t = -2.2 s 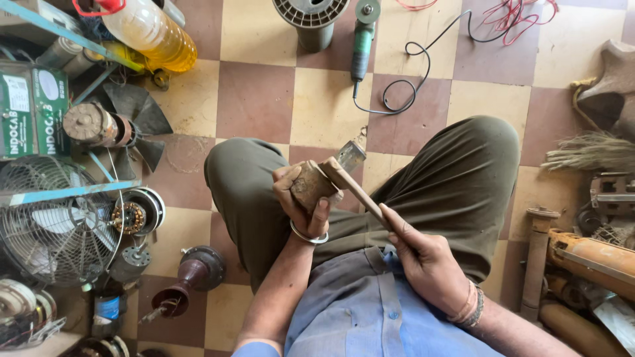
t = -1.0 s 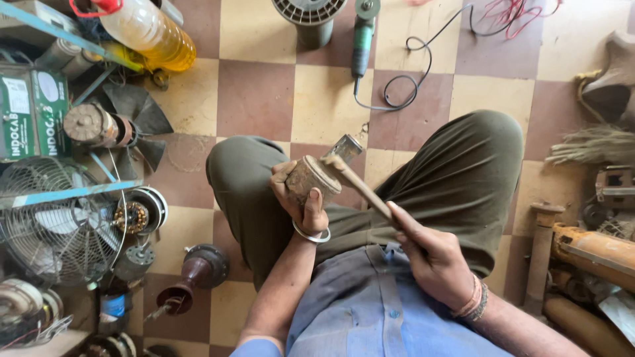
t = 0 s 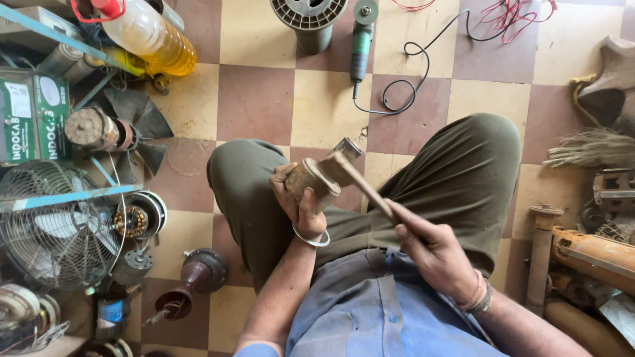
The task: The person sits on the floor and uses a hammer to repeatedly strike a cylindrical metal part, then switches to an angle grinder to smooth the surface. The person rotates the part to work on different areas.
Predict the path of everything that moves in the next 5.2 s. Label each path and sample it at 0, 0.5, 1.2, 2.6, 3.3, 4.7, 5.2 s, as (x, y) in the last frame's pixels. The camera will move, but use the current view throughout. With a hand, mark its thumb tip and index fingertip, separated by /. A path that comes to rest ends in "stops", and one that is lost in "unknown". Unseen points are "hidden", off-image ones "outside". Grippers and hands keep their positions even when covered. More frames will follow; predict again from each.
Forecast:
rusty cylindrical metal housing: (319, 178) (320, 178) (330, 176) (330, 177) (333, 177) (360, 193) (367, 204)
rusty hammer: (367, 189) (366, 185) (365, 184) (365, 185) (448, 183) (453, 203) (450, 202)
left hand: (309, 193)/(296, 168) (306, 188)/(297, 167) (300, 167)/(315, 167) (305, 164)/(329, 164) (302, 164)/(327, 165) (331, 191)/(349, 162) (336, 187)/(360, 178)
right hand: (397, 234)/(388, 206) (395, 228)/(388, 200) (394, 225)/(388, 195) (394, 224)/(386, 196) (439, 218)/(426, 215) (448, 238)/(439, 241) (447, 236)/(438, 238)

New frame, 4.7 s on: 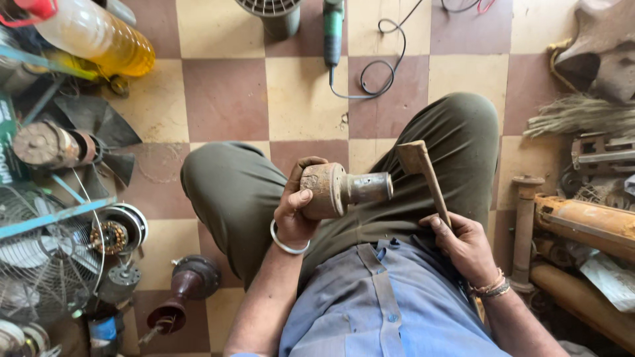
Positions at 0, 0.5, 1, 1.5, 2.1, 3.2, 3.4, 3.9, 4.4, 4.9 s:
rusty cylindrical metal housing: (337, 190) (345, 201) (327, 187) (311, 182) (290, 174) (283, 171) (283, 169) (282, 167) (284, 168) (290, 171)
rusty hammer: (434, 186) (431, 185) (425, 184) (421, 183) (339, 183) (330, 177) (328, 168) (321, 174) (320, 185) (321, 183)
left hand: (306, 191)/(322, 158) (311, 188)/(336, 174) (306, 193)/(314, 159) (297, 198)/(289, 161) (282, 185)/(264, 161) (281, 183)/(254, 160) (278, 178)/(254, 157) (277, 178)/(253, 158) (262, 175)/(257, 155) (261, 163)/(274, 153)
right hand: (432, 222)/(423, 225) (431, 221)/(422, 222) (427, 219)/(418, 221) (432, 226)/(427, 205) (377, 239)/(366, 201) (370, 229)/(360, 194) (369, 222)/(357, 188) (365, 225)/(354, 191) (366, 230)/(351, 196) (367, 223)/(350, 191)

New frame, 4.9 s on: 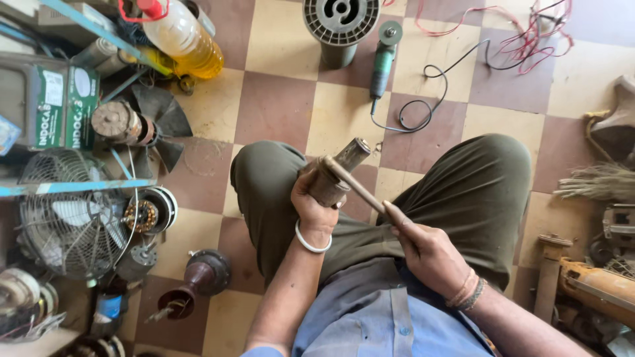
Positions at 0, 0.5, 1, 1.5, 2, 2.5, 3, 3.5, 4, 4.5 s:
rusty hammer: (363, 192) (365, 193) (380, 187) (377, 185) (372, 191) (379, 192) (395, 185) (396, 187) (385, 189) (370, 193)
left hand: (310, 168)/(322, 161) (313, 168)/(327, 166) (322, 176)/(320, 160) (329, 191)/(309, 165) (339, 197)/(312, 173) (353, 203)/(322, 177) (350, 208)/(318, 178) (347, 200)/(321, 173) (326, 189)/(308, 163) (321, 177)/(321, 164)
right hand: (399, 237)/(389, 203) (403, 239)/(392, 206) (407, 235)/(403, 203) (405, 238)/(401, 206) (405, 246)/(399, 215) (413, 248)/(404, 218) (429, 242)/(425, 212) (422, 239)/(420, 207) (415, 238)/(411, 208) (407, 242)/(401, 210)

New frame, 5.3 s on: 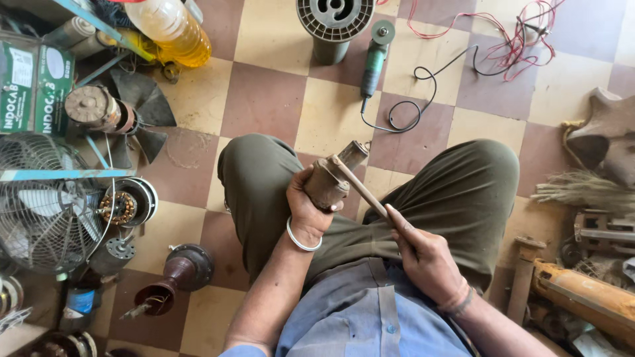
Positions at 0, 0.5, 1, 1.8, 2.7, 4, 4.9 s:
rusty cylindrical metal housing: (331, 179) (331, 178) (333, 181) (337, 219) (341, 225) (340, 190) (349, 181)
rusty hammer: (362, 190) (364, 188) (367, 186) (420, 258) (421, 263) (426, 268) (431, 269)
left hand: (307, 167)/(325, 165) (308, 164)/(329, 165) (312, 166)/(334, 166) (299, 210)/(336, 183) (314, 201)/(368, 194) (306, 173)/(357, 168) (321, 173)/(337, 167)
right hand: (394, 240)/(390, 208) (396, 233)/(391, 204) (405, 231)/(396, 202) (415, 285)/(420, 298) (422, 290)/(436, 309) (426, 293)/(440, 317) (427, 291)/(440, 314)

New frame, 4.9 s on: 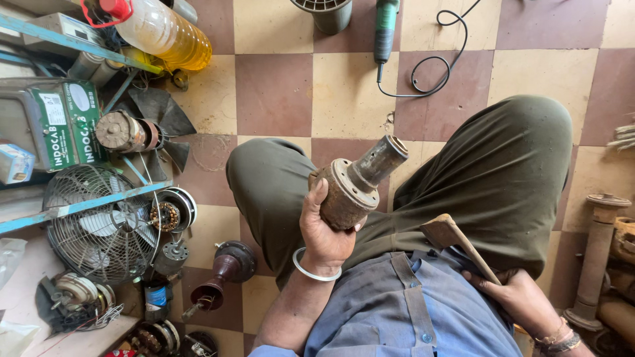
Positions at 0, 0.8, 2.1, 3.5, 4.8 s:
rusty cylindrical metal housing: (351, 185) (364, 191) (359, 193) (381, 226) (432, 273)
rusty hammer: (472, 253) (472, 249) (470, 247) (489, 176) (446, 144)
left hand: (317, 182)/(337, 169) (354, 204)/(337, 171) (376, 213)/(333, 168) (357, 204)/(365, 198) (433, 287)/(396, 232)
right hand: (469, 278)/(486, 302) (471, 277)/(488, 299) (469, 275)/(489, 301) (470, 225)/(454, 191) (474, 216)/(442, 221)

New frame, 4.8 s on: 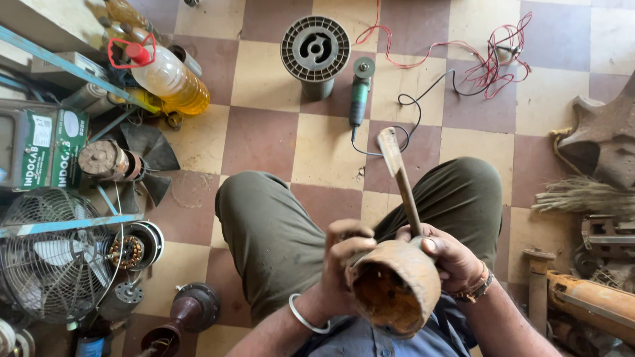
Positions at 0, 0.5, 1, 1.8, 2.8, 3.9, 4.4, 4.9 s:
rusty cylindrical metal housing: (395, 284) (387, 285) (338, 263) (335, 288) (339, 296) (328, 273) (313, 278) (324, 298)
rusty hammer: (404, 185) (348, 204) (428, 240) (411, 245) (405, 246) (405, 243) (409, 244) (400, 293)
left hand: (396, 292)/(368, 240) (405, 320)/(372, 240) (355, 291)/(328, 225) (348, 328)/(339, 258) (351, 338)/(349, 269) (336, 309)/(324, 253) (315, 308)/(318, 259) (324, 334)/(337, 275)
right hand: (426, 239)/(402, 247) (377, 261)/(366, 250) (429, 274)/(436, 298) (429, 273)/(426, 301) (421, 270)/(422, 299) (420, 269)/(422, 297) (431, 284)/(425, 288) (434, 313)/(434, 308)

